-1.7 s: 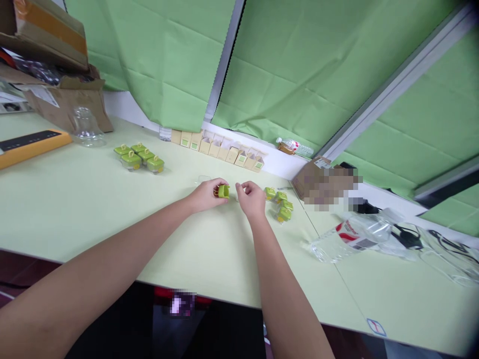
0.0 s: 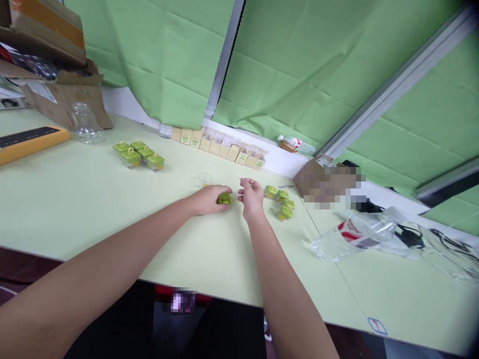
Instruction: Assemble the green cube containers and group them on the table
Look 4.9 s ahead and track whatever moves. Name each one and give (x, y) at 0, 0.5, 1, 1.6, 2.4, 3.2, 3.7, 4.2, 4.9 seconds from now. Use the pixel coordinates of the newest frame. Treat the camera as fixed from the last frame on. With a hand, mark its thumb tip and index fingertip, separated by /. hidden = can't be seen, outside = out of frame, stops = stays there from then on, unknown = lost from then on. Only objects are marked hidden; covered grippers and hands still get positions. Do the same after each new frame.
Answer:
green container lid: (224, 198) (225, 202) (222, 197) (221, 186) (225, 187) (226, 188) (222, 187) (225, 185) (233, 179)
left hand: (228, 206)/(233, 196) (232, 189)/(216, 188) (230, 205)/(226, 192) (225, 194)/(228, 182) (223, 192)/(234, 179) (224, 192)/(236, 179) (223, 191)/(234, 178) (225, 189)/(235, 177) (230, 184)/(234, 176)
right hand: (242, 181)/(244, 181) (242, 183)/(241, 185) (235, 187)/(234, 189) (231, 183)/(229, 185) (229, 185)/(224, 188) (230, 185)/(224, 187) (228, 184)/(221, 188) (228, 181)/(226, 182) (230, 180)/(231, 182)

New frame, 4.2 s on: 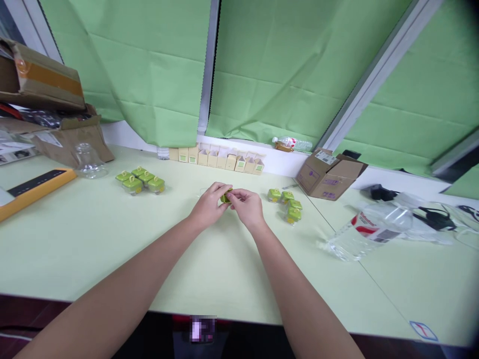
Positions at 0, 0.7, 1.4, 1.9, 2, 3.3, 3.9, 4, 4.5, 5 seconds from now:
green container lid: (225, 197) (232, 191) (231, 193) (224, 187) (223, 187) (221, 187) stops
white container insert: hidden hidden hidden (238, 205) (238, 205) (230, 200) (230, 196) (230, 195) (228, 191) (226, 190)
left hand: (227, 201)/(234, 188) (231, 196)/(233, 187) (229, 193)/(227, 193) (223, 185)/(225, 185) (221, 184)/(223, 184) (219, 184)/(219, 186) stops
right hand: (228, 193)/(227, 194) (230, 192)/(231, 194) (229, 192)/(231, 192) (239, 189)/(243, 186) (238, 195)/(242, 189) (231, 197)/(238, 193) (232, 197)/(237, 191) (233, 194)/(236, 190) (227, 194)/(233, 190) (223, 196)/(227, 187)

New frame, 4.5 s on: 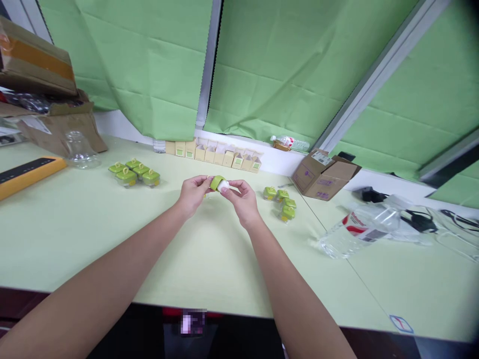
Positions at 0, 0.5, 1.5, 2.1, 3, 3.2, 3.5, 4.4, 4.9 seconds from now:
green container lid: (216, 182) (216, 183) (214, 182) (215, 183) (222, 192) (224, 192) (229, 195) (216, 197) (216, 199)
clear container base: hidden hidden hidden hidden hidden hidden (203, 190) (216, 207) (215, 207)
left hand: (217, 177)/(216, 180) (216, 179)/(216, 182) (216, 181)/(216, 181) (217, 181)/(217, 180) (222, 184)/(222, 187) (215, 181)/(215, 178) (212, 195)/(207, 185) (221, 212)/(223, 200) (222, 212)/(221, 199)
right hand: (223, 189)/(229, 185) (219, 191)/(224, 182) (216, 191)/(222, 176) (225, 186)/(216, 189) (223, 188)/(222, 184) (222, 190)/(224, 185) (230, 189)/(228, 189) (219, 192)/(216, 190) (219, 194)/(215, 192)

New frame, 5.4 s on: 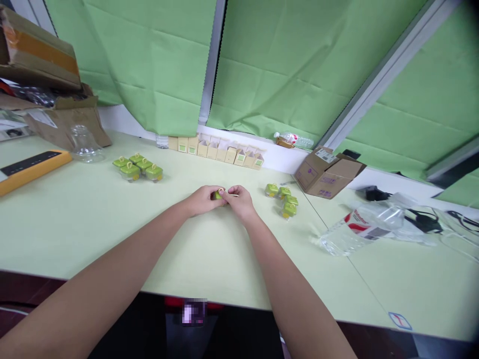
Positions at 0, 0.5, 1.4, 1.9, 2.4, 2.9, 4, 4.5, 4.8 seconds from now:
green container lid: (219, 194) (207, 196) (164, 182) (141, 175) stops
green container lid: (272, 187) (272, 187) (272, 187) (268, 187) (221, 194) (239, 189) (227, 193) (224, 191) (222, 186)
white container insert: hidden hidden hidden hidden hidden (235, 192) (229, 200) (232, 192) (236, 193)
clear container base: (219, 201) (207, 203) (164, 190) (142, 183) stops
clear container base: (271, 193) (271, 193) hidden hidden (220, 200) (216, 188) (209, 182) (209, 182) hidden
left hand: (227, 201)/(225, 202) (211, 201)/(208, 202) (177, 177)/(173, 164) (227, 199)/(230, 196) (227, 204)/(229, 196) (221, 195)/(220, 180) (225, 200)/(239, 189) (233, 201)/(232, 190) (229, 195)/(227, 182)
right hand: (220, 192)/(228, 193) (238, 185)/(237, 189) (264, 186)/(269, 179) (268, 189)/(264, 184) (225, 190)/(226, 189) (241, 179)/(243, 184) (224, 194)/(224, 193) (229, 193)/(234, 191) (234, 191)/(238, 196)

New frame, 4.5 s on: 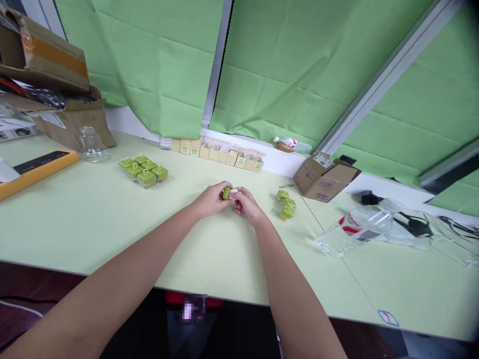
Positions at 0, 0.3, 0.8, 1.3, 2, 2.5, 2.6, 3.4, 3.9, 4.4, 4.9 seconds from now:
green container lid: (226, 192) (224, 188) (224, 187) (227, 194) (224, 186) (223, 187) (222, 186) (224, 190) (224, 190) (225, 190) (234, 186)
left hand: (234, 202)/(234, 192) (231, 196)/(229, 184) (231, 196)/(230, 184) (231, 200)/(236, 186) (230, 194)/(229, 180) (227, 194)/(227, 181) (226, 194)/(227, 180) (222, 195)/(232, 183) (223, 194)/(231, 181) (226, 195)/(235, 183) (229, 194)/(234, 179)
right hand: (230, 194)/(235, 193) (235, 192)/(238, 197) (232, 187)/(230, 188) (230, 194)/(229, 192) (246, 185)/(248, 184) (234, 186)/(236, 183) (231, 188)/(232, 186) (229, 192)/(224, 191) (229, 189)/(223, 188) (229, 188)/(230, 190) (232, 186)/(236, 188)

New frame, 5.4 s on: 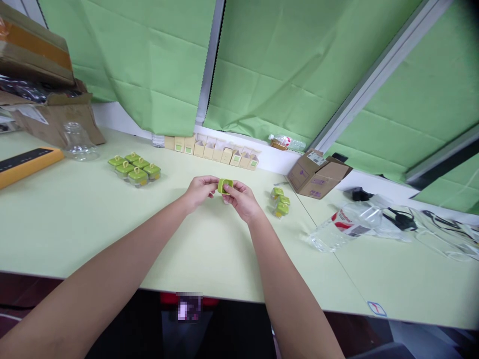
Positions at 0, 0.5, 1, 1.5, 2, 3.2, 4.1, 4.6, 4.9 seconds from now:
green container lid: (225, 186) (227, 182) (216, 178) (216, 181) (216, 182) (213, 183) stops
white container insert: (225, 200) (225, 200) (226, 197) (230, 185) (226, 184) (219, 184) stops
left hand: (222, 186)/(223, 183) (225, 179)/(229, 182) (216, 173)/(217, 177) (215, 175)/(217, 180) (216, 175)/(219, 180) (214, 179)/(217, 180) stops
right hand: (225, 186)/(225, 184) (227, 183)/(228, 184) (223, 199)/(223, 195) (227, 183)/(232, 181) (225, 185)/(230, 181) (216, 191)/(217, 180) (214, 192)/(214, 178) (211, 192)/(217, 175) (220, 183)/(224, 175)

